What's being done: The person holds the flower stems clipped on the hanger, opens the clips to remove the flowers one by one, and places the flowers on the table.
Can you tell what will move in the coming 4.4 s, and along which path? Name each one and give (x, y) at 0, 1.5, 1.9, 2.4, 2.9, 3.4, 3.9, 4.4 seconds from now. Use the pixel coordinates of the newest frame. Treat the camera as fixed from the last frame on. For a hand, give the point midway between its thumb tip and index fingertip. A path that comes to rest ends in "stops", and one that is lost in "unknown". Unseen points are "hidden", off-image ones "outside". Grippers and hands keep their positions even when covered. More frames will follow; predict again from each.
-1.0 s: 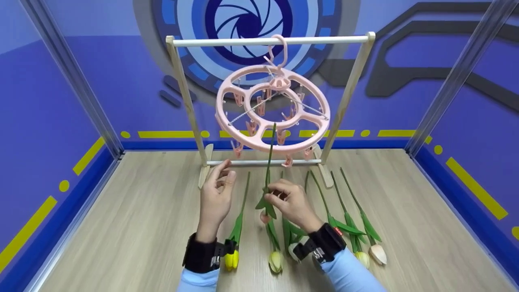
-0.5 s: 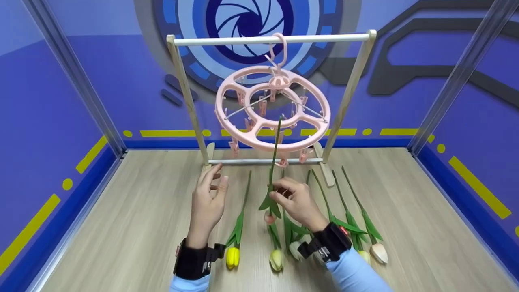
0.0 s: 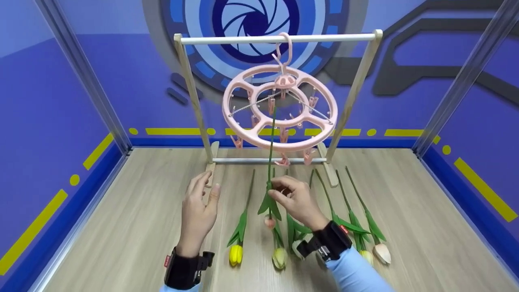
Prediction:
pale pink tulip with green stem: (269, 185) (232, 206) (227, 211) (222, 218) (217, 221) stops
left hand: (219, 181) (204, 185) stops
right hand: (271, 191) (233, 208) (229, 211) (227, 216) (223, 223) stops

